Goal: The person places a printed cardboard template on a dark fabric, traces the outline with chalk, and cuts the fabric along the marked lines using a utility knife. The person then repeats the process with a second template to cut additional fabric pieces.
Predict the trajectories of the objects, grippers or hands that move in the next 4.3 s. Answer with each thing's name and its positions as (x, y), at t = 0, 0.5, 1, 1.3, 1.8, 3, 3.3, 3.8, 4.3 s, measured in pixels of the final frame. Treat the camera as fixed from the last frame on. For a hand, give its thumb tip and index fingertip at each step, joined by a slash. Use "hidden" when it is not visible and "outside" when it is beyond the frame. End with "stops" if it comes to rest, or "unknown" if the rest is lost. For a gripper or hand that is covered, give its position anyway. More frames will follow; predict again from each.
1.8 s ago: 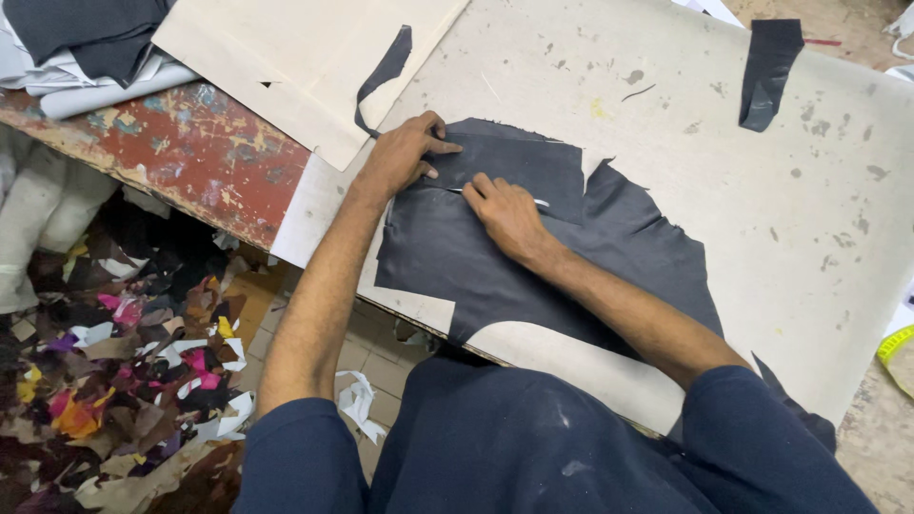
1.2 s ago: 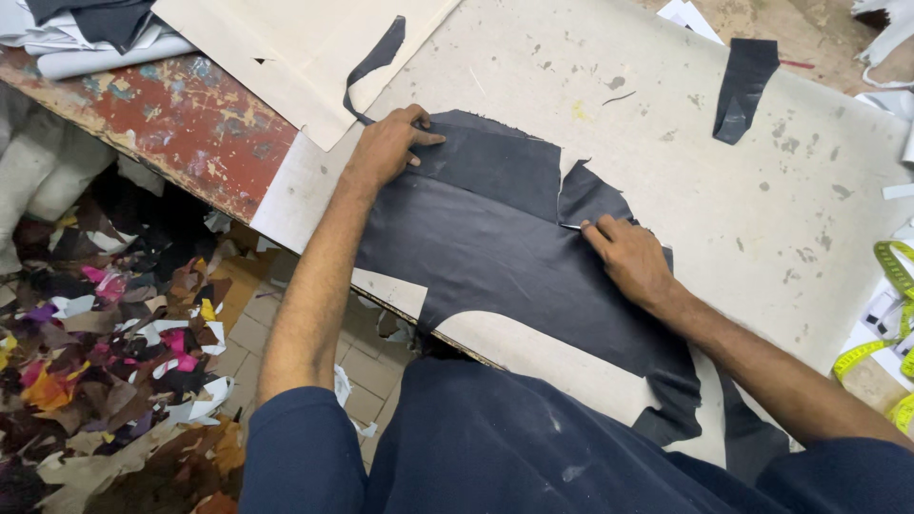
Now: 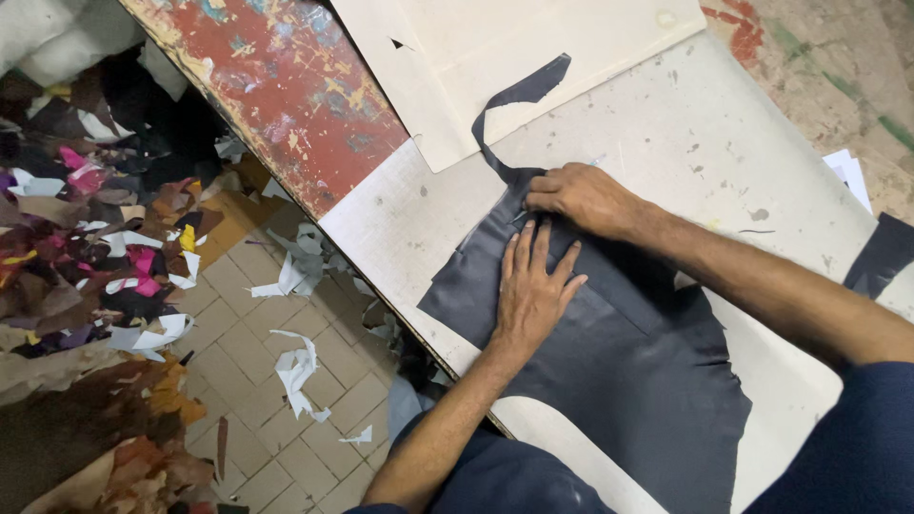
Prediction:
teal utility knife: (557, 188) (571, 131) (727, 217) (821, 266) stops
rectangular dark fabric panel: (607, 267) (607, 267) (607, 267) (611, 277) (613, 289) outside outside stops
left hand: (587, 278)/(575, 242) (581, 272)/(571, 235) (557, 231)/(560, 197) (554, 228)/(554, 199) (559, 222)/(562, 195) outside (531, 403)/(570, 345) (523, 314)/(515, 244) (644, 508)/(665, 432)
right hand: (551, 208)/(529, 199) (572, 157)/(546, 152) (705, 221)/(701, 196) (691, 341)/(699, 311) (633, 397)/(648, 371) (631, 406)/(681, 387) (502, 345)/(554, 314) (697, 466)/(762, 447) outside

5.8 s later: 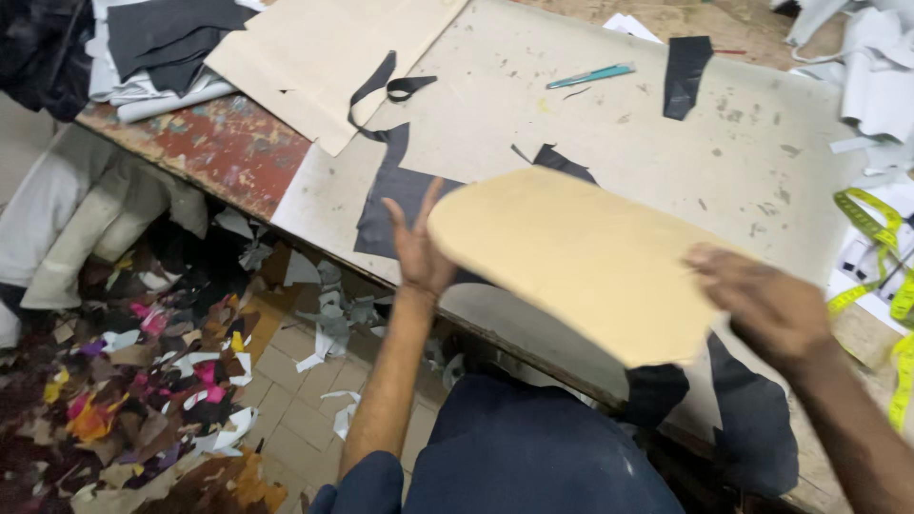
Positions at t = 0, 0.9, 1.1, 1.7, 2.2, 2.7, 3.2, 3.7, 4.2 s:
teal utility knife: (591, 76) (591, 76) (591, 76) (598, 80) (476, 154) (458, 185) (429, 171) (567, 223) (750, 299)
tan cardboard template with rounded corner: (578, 260) (451, 260) (451, 258) (454, 265) (458, 257) (457, 259) (460, 264) (442, 263) (436, 265)
left hand: (388, 207)/(441, 185) (396, 216)/(386, 176) (397, 219)/(388, 180) (395, 213)/(388, 182) (399, 210)/(390, 178) (399, 208)/(392, 176) (397, 210)/(390, 174) (389, 211)/(379, 181) (387, 221)/(378, 184)
right hand: (706, 288)/(699, 274) (539, 287)/(528, 266) (537, 284)/(525, 262) (589, 99)/(574, 80) (476, 152)/(460, 136) (441, 183)/(436, 171) (408, 173)/(403, 162) (543, 231)/(533, 209) (730, 297)/(711, 278)

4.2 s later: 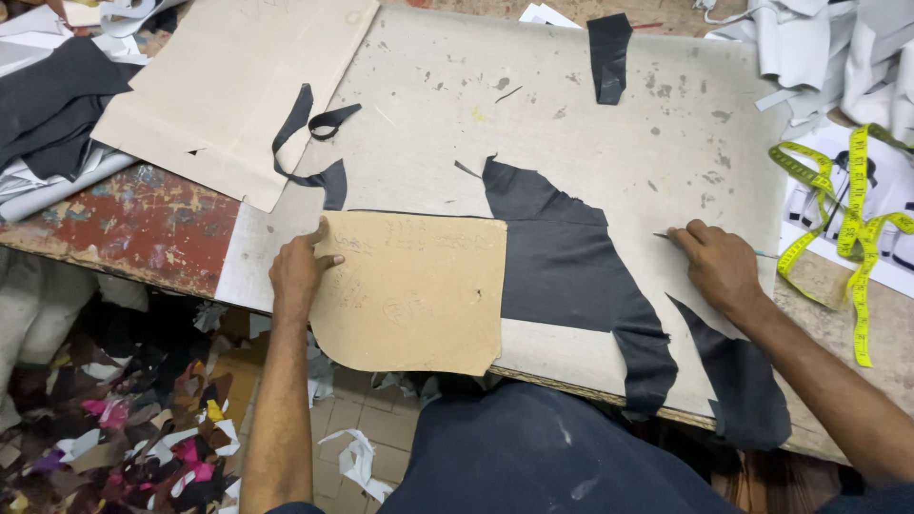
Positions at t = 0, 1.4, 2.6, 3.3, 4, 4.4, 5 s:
teal utility knife: (714, 246) (496, 339) (496, 334) (361, 245) (518, 265) (521, 274) (588, 303)
tan cardboard template with rounded corner: (408, 291) (349, 340) (351, 345) (344, 345) (351, 341) (361, 344) (460, 335)
left hand: (346, 262)/(325, 227) (341, 294)/(319, 260) (341, 298)/(319, 261) (341, 287)/(319, 256) (338, 294)/(316, 264) (338, 297)/(315, 262) (424, 302)/(400, 265)
right hand: (695, 248)/(673, 234) (482, 343)/(504, 310) (488, 349)/(509, 316) (360, 247)/(345, 238) (503, 270)/(486, 253) (529, 285)/(526, 267) (568, 312)/(599, 284)

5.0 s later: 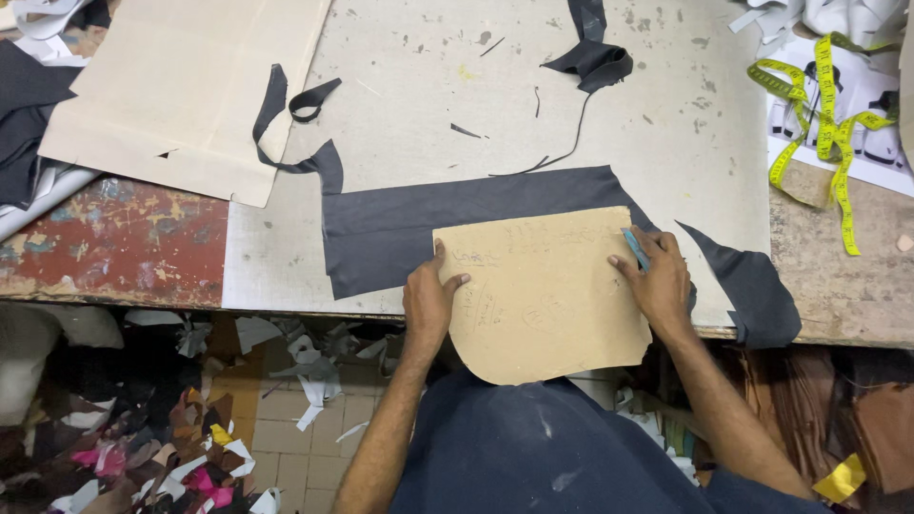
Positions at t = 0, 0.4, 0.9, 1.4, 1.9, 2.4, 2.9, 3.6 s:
teal utility knife: (634, 248) (631, 254) (564, 216) (586, 218) (683, 202) (641, 184) (634, 185) (650, 116)
tan cardboard template with rounded corner: (541, 294) (537, 296) (541, 291) (550, 284) (564, 271) (481, 57) stops
long dark fabric strip: (474, 200) (474, 200) (474, 200) (474, 200) (474, 200) (474, 200) (474, 200) (502, 144)
left hand: (466, 278)/(433, 245) (465, 280)/(435, 242) (466, 278)/(437, 246) (471, 278)/(442, 245) (455, 257)/(443, 227) (527, 167)/(529, 138) (490, 197)/(508, 168) (366, 181)/(354, 173)
right hand: (610, 262)/(635, 230) (608, 268)/(633, 237) (541, 217)/(529, 214) (569, 225)/(548, 213) (687, 215)/(686, 203) (634, 191)/(639, 187) (623, 197)/(627, 182) (638, 128)/(640, 113)

